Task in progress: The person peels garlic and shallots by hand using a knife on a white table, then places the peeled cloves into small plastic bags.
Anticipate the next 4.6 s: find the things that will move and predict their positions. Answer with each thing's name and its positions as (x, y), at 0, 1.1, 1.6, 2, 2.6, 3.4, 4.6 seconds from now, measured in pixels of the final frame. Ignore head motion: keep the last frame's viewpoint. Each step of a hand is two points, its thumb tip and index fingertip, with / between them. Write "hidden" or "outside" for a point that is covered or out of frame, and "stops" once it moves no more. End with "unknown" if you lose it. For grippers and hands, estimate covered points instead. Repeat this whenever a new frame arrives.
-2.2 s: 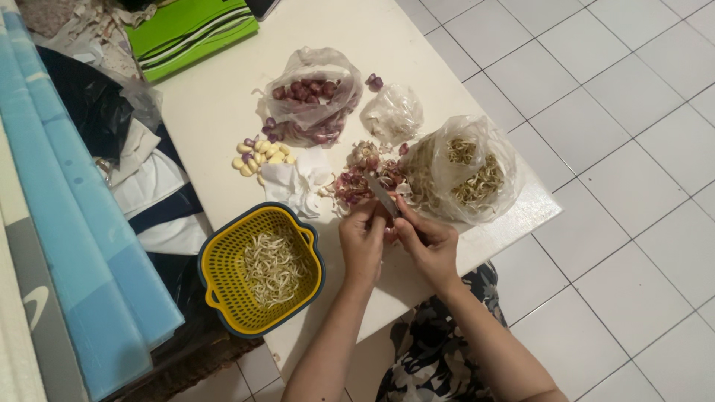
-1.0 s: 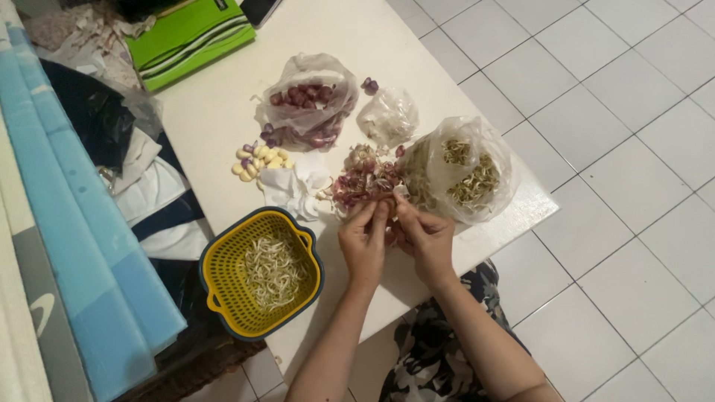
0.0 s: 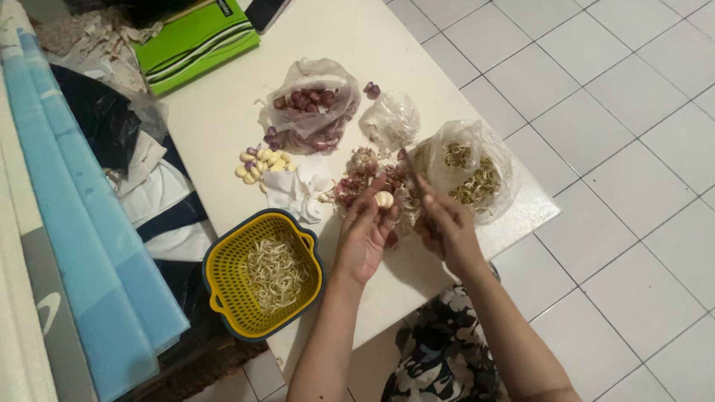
small kitchen knife: (416, 185) (384, 200) (420, 170) (413, 193) (391, 202) (385, 201) (418, 192)
plump garlic clove: (383, 200) hidden (399, 207) (386, 197) (382, 199) hidden (387, 194)
left hand: (374, 201)/(381, 180) (382, 208)/(382, 193) (392, 212)/(394, 188) (375, 202)/(381, 188) (374, 203)/(380, 186) (382, 206)/(388, 187) (373, 199)/(380, 182)
right hand: (426, 200)/(414, 196) (398, 222)/(400, 200) (434, 188)/(427, 214) (417, 221)/(419, 188) (405, 226)/(403, 203) (397, 224)/(398, 203) (421, 208)/(415, 190)

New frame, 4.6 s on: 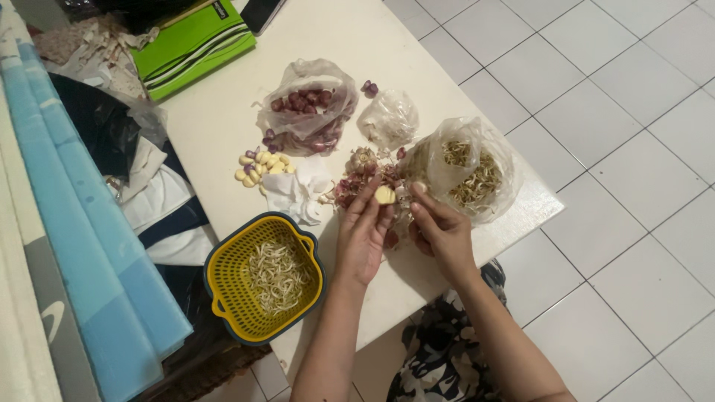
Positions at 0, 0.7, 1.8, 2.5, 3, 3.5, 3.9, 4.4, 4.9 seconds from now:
small kitchen knife: (416, 192) (432, 190) (450, 180) (413, 197) (409, 192) (421, 185) (414, 196) (401, 220) (400, 217)
plump garlic clove: (384, 195) (396, 213) (388, 202) (392, 201) (394, 201) (389, 202) (386, 202) (393, 205) (395, 204)
left hand: (371, 201)/(377, 183) (389, 212)/(395, 202) (387, 210)/(386, 190) (393, 213)/(385, 190) (394, 210)/(392, 189) (384, 206)/(386, 189) (380, 205)/(382, 188) (393, 215)/(384, 175) (392, 214)/(386, 179)
right hand: (418, 208)/(412, 190) (412, 211)/(406, 207) (429, 201)/(427, 199) (430, 209)/(408, 186) (427, 207)/(408, 193) (437, 201)/(420, 184) (419, 212)/(413, 194) (411, 233)/(402, 198) (411, 232)/(404, 203)

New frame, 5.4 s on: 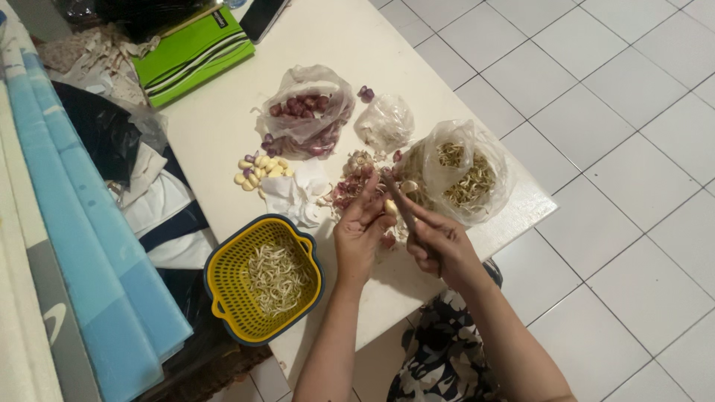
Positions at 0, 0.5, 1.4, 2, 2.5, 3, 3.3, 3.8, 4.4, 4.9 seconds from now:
small kitchen knife: (403, 210) (390, 213) (409, 200) (411, 205) (435, 188) (446, 177) (459, 184) (432, 206) (405, 213) (402, 206)
plump garlic clove: (391, 207) (388, 204) (383, 201) (376, 203) hidden hidden hidden hidden hidden hidden
left hand: (388, 215)/(375, 182) (387, 218)/(372, 177) (378, 206)/(352, 170) (377, 207)/(341, 179) (260, 149)/(240, 112) (380, 216)/(384, 223) (410, 224)/(412, 223) (398, 215)/(398, 200) (391, 212)/(387, 189) (391, 211)/(389, 198)
right hand: (420, 227)/(404, 200) (404, 234)/(397, 204) (425, 217)/(412, 191) (416, 216)/(409, 196) (420, 208)/(420, 199) (434, 201)/(427, 198) (446, 207)/(441, 199) (444, 221)/(431, 193) (413, 230)/(411, 195) (416, 222)/(405, 197)

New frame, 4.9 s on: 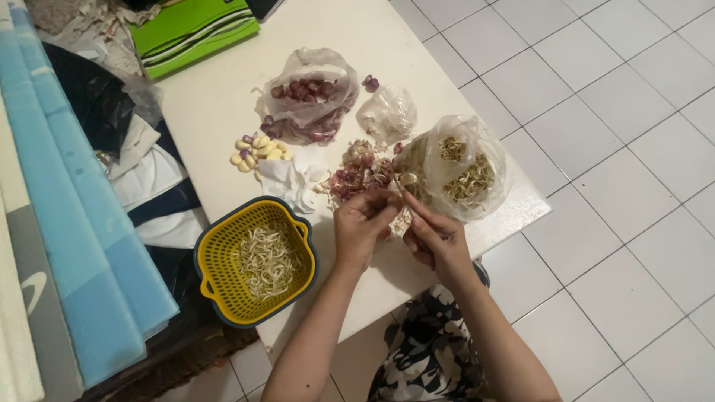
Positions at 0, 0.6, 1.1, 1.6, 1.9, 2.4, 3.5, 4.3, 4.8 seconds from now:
small kitchen knife: (404, 203) (424, 199) (400, 208) (406, 209) (415, 195) (411, 214) (418, 204) (430, 195) (414, 195)
slim garlic clove: (394, 190) (395, 199) (395, 190) (397, 190) (402, 205) (401, 206) (401, 201) stops
right hand: (418, 220)/(409, 195) (436, 213)/(421, 201) (411, 232)/(409, 201) (417, 223)/(410, 197) (433, 215)/(410, 202) (422, 229)/(420, 192) (433, 215)/(425, 230) (443, 211)/(439, 236) (426, 212)/(420, 185)

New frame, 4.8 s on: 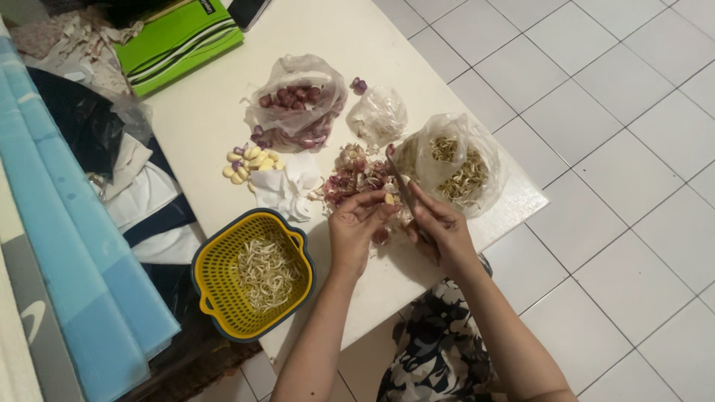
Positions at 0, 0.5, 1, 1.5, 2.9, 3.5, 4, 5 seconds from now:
small kitchen knife: (406, 194) (394, 210) (407, 196) (388, 212) (402, 193) (408, 185) (404, 195) (405, 186)
left hand: (388, 209)/(384, 195) (385, 209)/(382, 197) (388, 210)/(385, 196) (388, 211)/(387, 192) (385, 205)/(391, 192) (382, 206)/(383, 189) (374, 202)/(374, 189) (385, 206)/(378, 178)
right hand: (419, 210)/(412, 183) (405, 227)/(398, 201) (424, 215)/(406, 220) (402, 234)/(402, 196) (420, 211)/(401, 213) (424, 203)/(410, 214) (412, 208)/(409, 187) (419, 201)/(411, 218)

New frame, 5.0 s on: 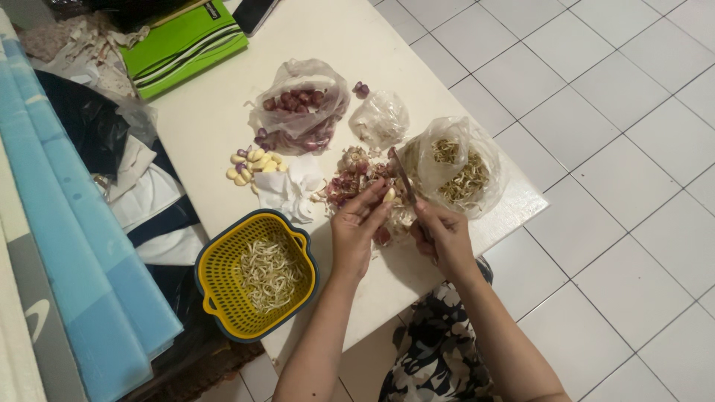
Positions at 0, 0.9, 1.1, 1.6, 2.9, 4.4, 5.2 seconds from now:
small kitchen knife: (408, 188) (397, 205) (397, 205) (408, 203) (408, 191) (390, 208) (403, 193)
right hand: (421, 202)/(413, 219) (404, 223)/(400, 196) (407, 220)/(399, 197) (417, 224)/(410, 192) (428, 208)/(425, 232) (404, 229)/(398, 197) (423, 212)/(402, 202)

